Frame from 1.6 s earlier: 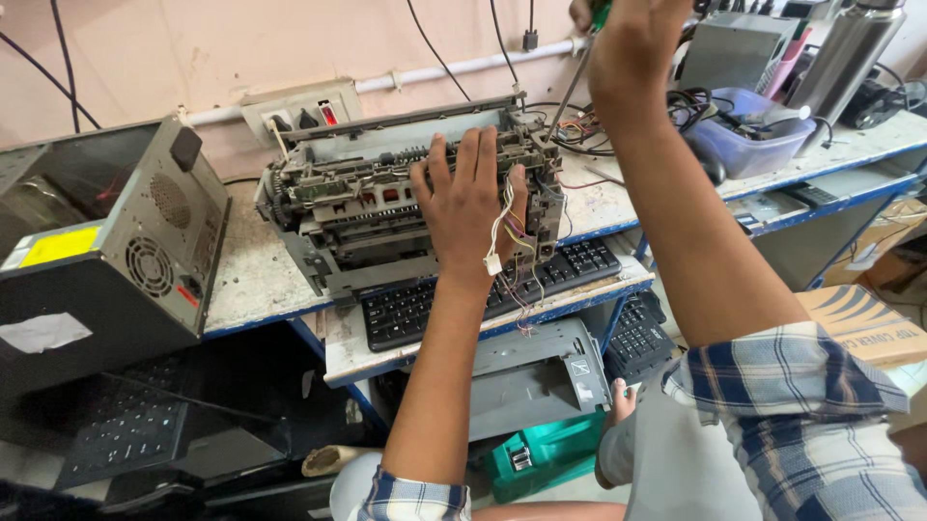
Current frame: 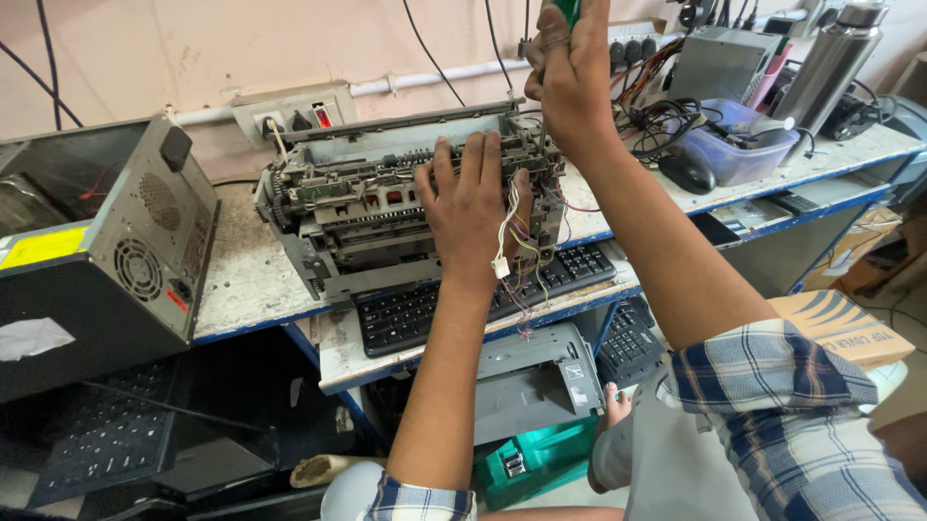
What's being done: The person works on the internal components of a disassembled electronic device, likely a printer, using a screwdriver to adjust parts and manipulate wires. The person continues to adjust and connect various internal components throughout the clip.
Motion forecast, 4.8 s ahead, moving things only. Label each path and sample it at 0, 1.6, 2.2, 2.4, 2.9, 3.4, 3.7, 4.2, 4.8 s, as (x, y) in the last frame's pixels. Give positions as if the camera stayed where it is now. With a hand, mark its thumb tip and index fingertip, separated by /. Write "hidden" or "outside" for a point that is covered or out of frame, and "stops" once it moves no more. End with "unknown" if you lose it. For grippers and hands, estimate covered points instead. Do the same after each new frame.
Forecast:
green-handled screwdriver: (559, 26) hidden (564, 71) (558, 72) (552, 91) (553, 90) (554, 69) (559, 65) (552, 83)
left hand: (520, 172)/(489, 131) (537, 184)/(501, 130) (505, 151)/(515, 127) (540, 126)/(536, 120) (557, 130)/(541, 123) (562, 123)/(546, 123) (567, 129)/(542, 132) (565, 131)/(542, 131) (562, 125)/(543, 122)

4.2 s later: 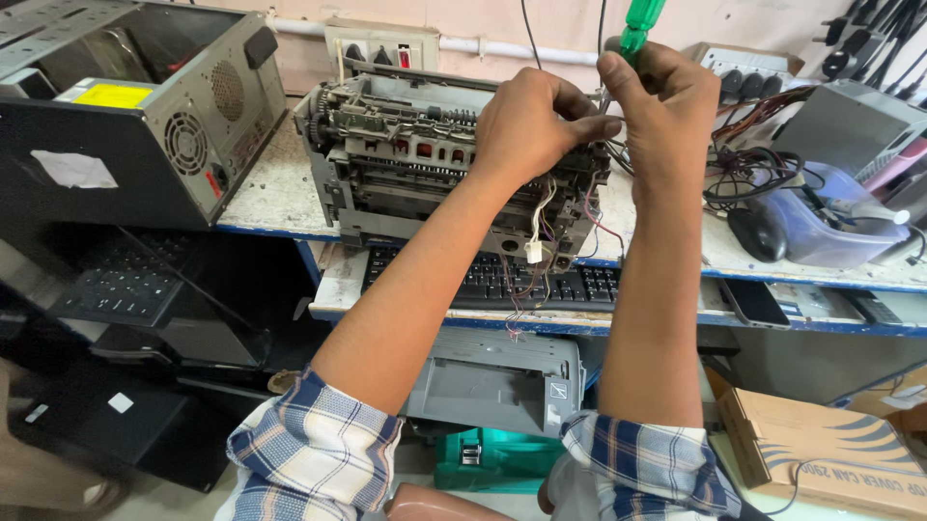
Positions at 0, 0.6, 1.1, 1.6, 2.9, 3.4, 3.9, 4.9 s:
green-handled screwdriver: (627, 51) (610, 67) (608, 67) (640, 48) (685, 52) (739, 196) (778, 297) (750, 261)
left hand: (611, 128)/(589, 122) (609, 120)/(593, 112) (613, 121)/(599, 109) (610, 119)/(586, 114) (564, 115)/(581, 103) unknown
right hand: (607, 55)/(612, 40) (613, 50)/(607, 31) (614, 52)/(599, 45) (610, 47)/(607, 37) (696, 21)/outside unknown

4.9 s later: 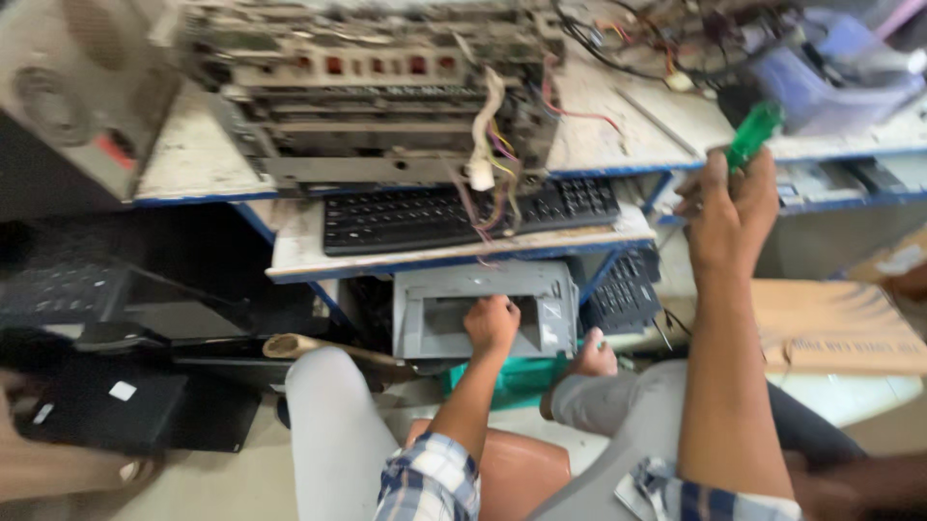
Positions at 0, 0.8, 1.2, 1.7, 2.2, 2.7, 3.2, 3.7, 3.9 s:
green-handled screwdriver: (739, 151) (709, 141) (703, 141) (770, 138) (616, 49) outside outside outside outside
disassembled printer chassis: (380, 98) (380, 98) (380, 98) (404, 79) (442, 43) (436, 51) (457, 66) (460, 83) (460, 83)
left hand: (511, 303)/(505, 307) (199, 173)/(188, 176) (103, 41)/outside (175, 9)/outside outside outside outside (227, 8)/outside (235, 12)/outside
right hand: (716, 154)/(722, 153) (688, 135)/(687, 133) (688, 132)/(681, 132) (756, 130)/(783, 108) (615, 23)/(613, 9) outside outside outside outside

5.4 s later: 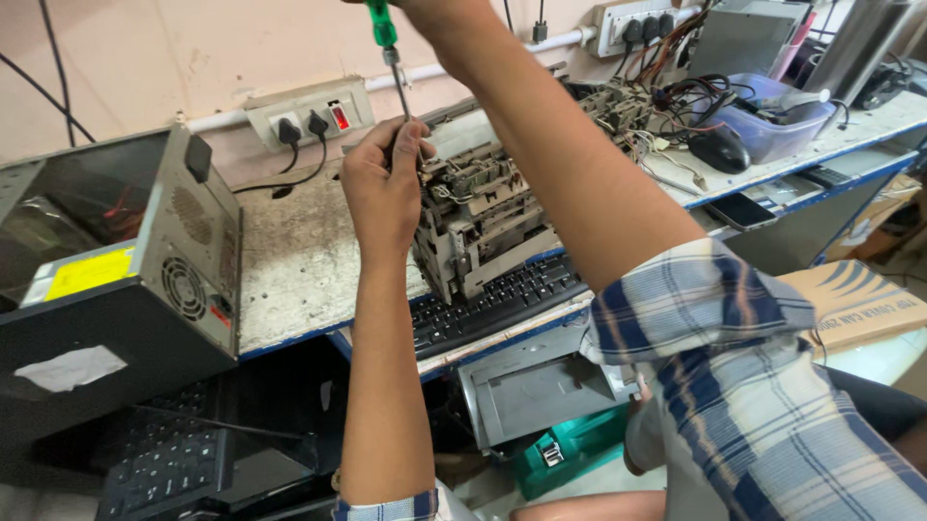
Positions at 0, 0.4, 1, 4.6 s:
left hand: (414, 123)/(425, 135) (412, 126)/(422, 133) (238, 160)/(252, 171) (421, 122)/(425, 137)

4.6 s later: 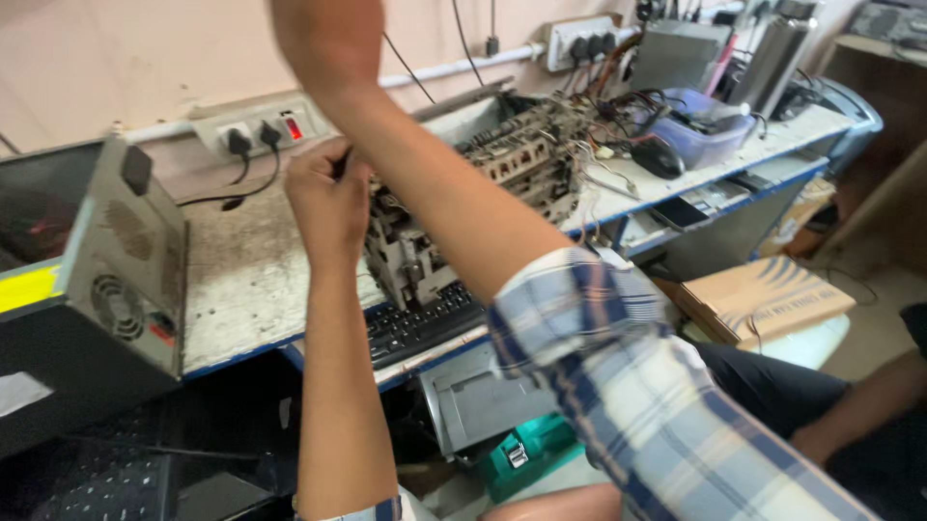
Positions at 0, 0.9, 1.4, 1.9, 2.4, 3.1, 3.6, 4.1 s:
green-handled screwdriver: hidden hidden (324, 71) (323, 67) (336, 54) (577, 171) (525, 173) (395, 105)
left hand: (368, 141)/(373, 155) (352, 142)/(371, 147) (360, 129)/(361, 135) (367, 138)/(354, 141) (372, 170)/(363, 144) (294, 203)/(281, 170) (221, 320)/(227, 288) (219, 319)/(226, 294)

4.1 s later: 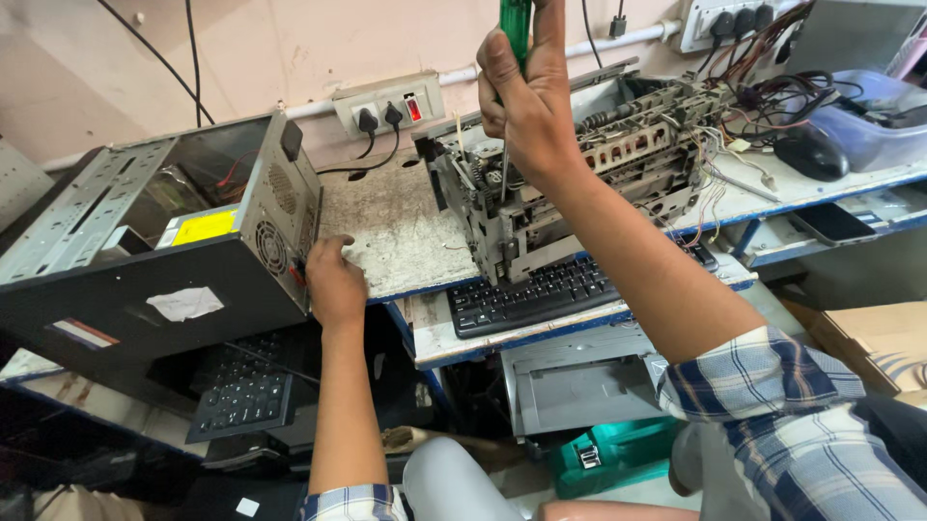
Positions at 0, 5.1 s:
left hand: (341, 260)/(348, 240) (509, 156)/(519, 159)

